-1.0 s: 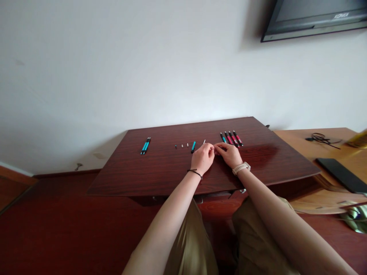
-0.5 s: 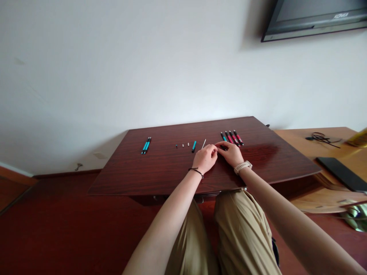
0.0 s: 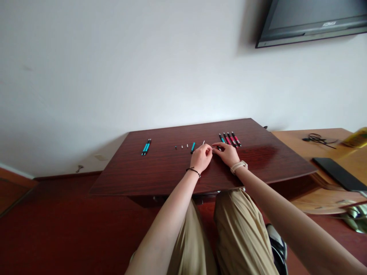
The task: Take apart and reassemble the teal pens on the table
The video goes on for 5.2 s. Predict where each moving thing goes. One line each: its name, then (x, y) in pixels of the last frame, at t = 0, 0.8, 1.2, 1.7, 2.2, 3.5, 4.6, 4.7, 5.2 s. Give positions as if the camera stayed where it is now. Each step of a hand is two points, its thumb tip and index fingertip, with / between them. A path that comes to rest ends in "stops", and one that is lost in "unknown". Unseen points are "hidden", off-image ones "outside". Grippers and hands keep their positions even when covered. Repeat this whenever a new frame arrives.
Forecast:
black pen grip section: (217, 147) (213, 144) (213, 144) (213, 144) (213, 144) hidden (200, 149) stops
left hand: (210, 151)/(212, 152) (199, 144)/(200, 144) (197, 143)/(199, 143) (201, 150)/(200, 152) (199, 149)/(199, 151) (207, 147)/(208, 144) (196, 146)/(195, 151) stops
right hand: (214, 149)/(213, 147) (207, 144)/(208, 144) (208, 145)/(210, 144) (209, 145)/(209, 144) (208, 146)/(209, 144) (207, 145)/(209, 146) (206, 149)/(206, 149) stops

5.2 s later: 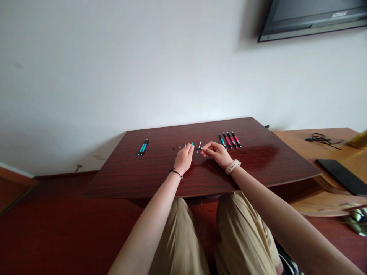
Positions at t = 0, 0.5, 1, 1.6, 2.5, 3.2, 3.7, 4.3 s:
black pen grip section: (197, 149) (198, 149) (198, 148) (192, 147) (199, 150) (199, 147) (199, 150) (216, 145)
left hand: (194, 146)/(193, 154) (194, 147)/(193, 152) (194, 146)/(193, 154) (187, 143)/(188, 154) (197, 147)/(197, 154) (199, 149)/(197, 156) (198, 149)/(198, 156) (193, 147)/(188, 148)
right hand: (204, 150)/(204, 151) (203, 149)/(204, 149) (204, 149)/(205, 149) (204, 149)/(205, 149) (201, 153)/(199, 149) (200, 155)/(200, 145) (198, 155)/(199, 146) (210, 148)/(212, 143)

